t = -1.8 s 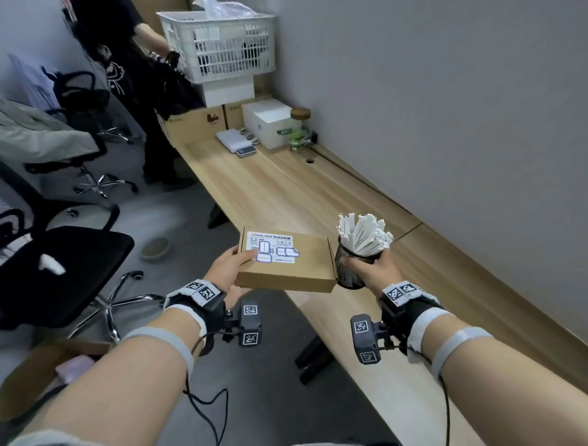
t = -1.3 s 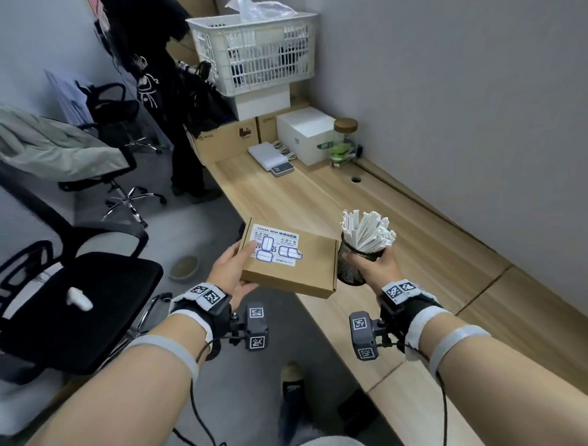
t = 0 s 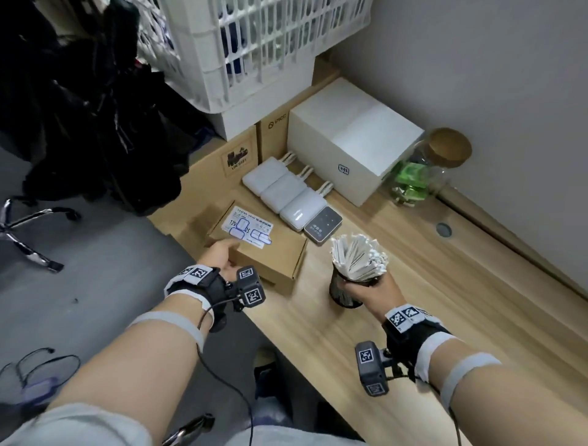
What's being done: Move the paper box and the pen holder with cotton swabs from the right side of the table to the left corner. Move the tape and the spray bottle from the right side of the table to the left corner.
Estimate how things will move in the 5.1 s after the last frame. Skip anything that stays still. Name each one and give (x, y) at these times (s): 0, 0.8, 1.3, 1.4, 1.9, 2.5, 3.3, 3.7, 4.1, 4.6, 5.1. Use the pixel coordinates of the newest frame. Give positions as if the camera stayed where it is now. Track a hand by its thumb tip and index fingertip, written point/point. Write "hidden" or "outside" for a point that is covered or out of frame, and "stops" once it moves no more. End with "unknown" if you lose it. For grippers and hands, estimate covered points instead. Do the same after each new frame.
small brown cardboard box with label: (257, 242) (252, 224) (245, 211) (244, 212) (244, 221) stops
black mesh pen holder with cotton swabs: (354, 272) (334, 255) (300, 238) (298, 237) (304, 244) stops
left hand: (243, 242)/(241, 252) (253, 250)/(251, 250) (257, 243)/(226, 226) (252, 245)/(226, 227) (265, 254)/(263, 268) (465, 380)/(468, 389) unknown
right hand: (338, 287)/(355, 261) (319, 272)/(333, 249) (287, 256)/(301, 233) (284, 254)/(298, 229) (314, 273)/(331, 252) outside unknown

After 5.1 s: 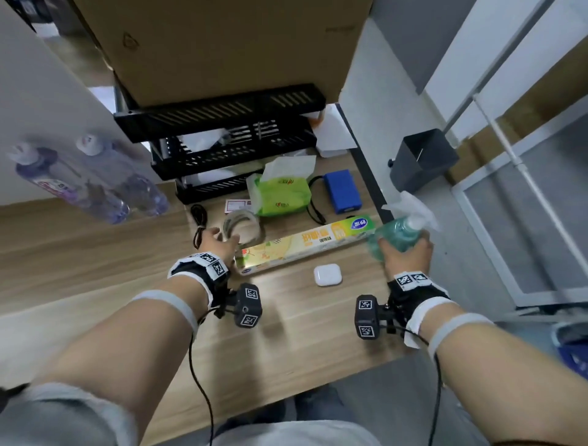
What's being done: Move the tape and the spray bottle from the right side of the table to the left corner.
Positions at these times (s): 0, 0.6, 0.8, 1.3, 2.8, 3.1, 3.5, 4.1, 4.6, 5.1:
roll of clear tape: (242, 227) (207, 223) (160, 241) outside outside outside outside outside outside outside
green spray bottle: (401, 232) (354, 220) (285, 208) (19, 383) outside outside outside outside outside outside
left hand: (236, 236)/(217, 233) (192, 236)/(201, 233) (147, 259)/(155, 254) outside outside outside outside outside outside outside
right hand: (378, 240)/(409, 232) (332, 222)/(361, 209) (262, 218)/(290, 201) outside outside outside outside outside outside outside

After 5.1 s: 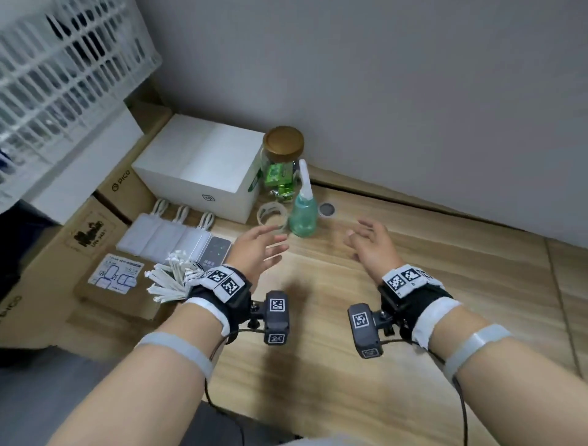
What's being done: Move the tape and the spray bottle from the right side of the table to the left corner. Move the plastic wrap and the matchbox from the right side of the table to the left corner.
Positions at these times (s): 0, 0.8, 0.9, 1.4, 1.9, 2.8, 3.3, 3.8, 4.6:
left hand: (274, 237)/(277, 228) outside outside outside outside outside outside outside outside
right hand: (344, 228)/(356, 219) outside outside unknown

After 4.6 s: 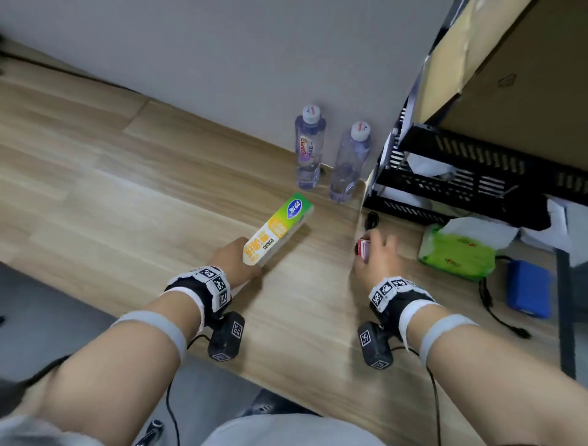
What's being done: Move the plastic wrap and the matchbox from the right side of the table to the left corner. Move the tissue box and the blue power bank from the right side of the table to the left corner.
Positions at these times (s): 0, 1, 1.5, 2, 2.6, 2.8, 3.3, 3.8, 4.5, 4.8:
long yellow-green plastic wrap box: (274, 234) outside outside outside outside outside outside outside outside outside
small red and white matchbox: (364, 249) (87, 232) (20, 193) outside outside outside outside outside stops
left hand: (261, 269)/(253, 250) outside outside outside outside outside outside outside outside (26, 250)/(11, 257)
right hand: (361, 262)/(368, 244) (89, 238)/(81, 224) (29, 201)/(14, 192) outside outside outside outside outside outside (56, 337)/(73, 319)

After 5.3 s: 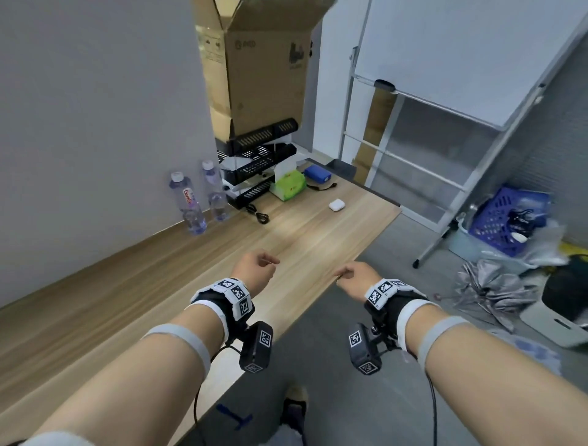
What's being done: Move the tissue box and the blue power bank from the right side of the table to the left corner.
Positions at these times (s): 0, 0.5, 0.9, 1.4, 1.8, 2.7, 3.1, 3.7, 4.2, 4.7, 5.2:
green tissue pack: (288, 184) (288, 184) (288, 184) (290, 180) (285, 184) (102, 372) outside hidden hidden hidden hidden
blue power bank with black lead: (317, 174) (317, 174) (317, 174) (315, 168) (306, 166) (163, 262) (7, 402) outside outside hidden hidden
left hand: (271, 269)/(279, 267) (305, 207)/(310, 204) (288, 202)/(281, 200) (289, 188)/(274, 191) (281, 193)/(273, 198) (109, 405)/(93, 420) outside unknown
right hand: (339, 283)/(332, 279) (361, 208)/(355, 206) (336, 191)/(333, 187) (315, 180)/(323, 171) (305, 177)/(313, 182) (171, 279)/(171, 265) (28, 417)/(47, 393) outside outside outside outside

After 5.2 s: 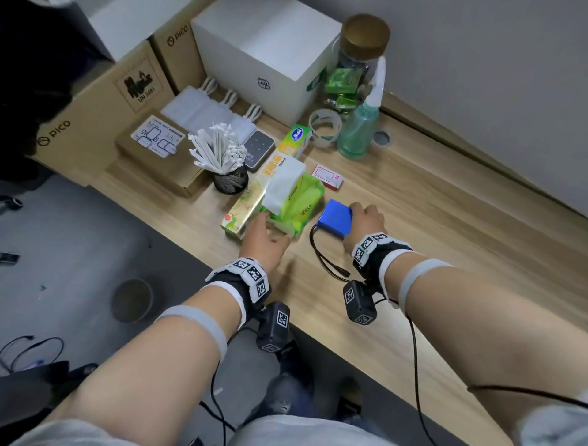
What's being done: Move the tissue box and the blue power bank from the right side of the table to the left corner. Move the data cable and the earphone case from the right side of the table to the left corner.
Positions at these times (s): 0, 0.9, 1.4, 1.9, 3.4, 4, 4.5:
green tissue pack: (294, 200) (384, 289) stops
blue power bank with black lead: (336, 218) (374, 257) stops
left hand: (292, 238)/(274, 215) outside outside outside outside outside outside
right hand: (353, 239)/(352, 213) outside outside outside outside outside outside

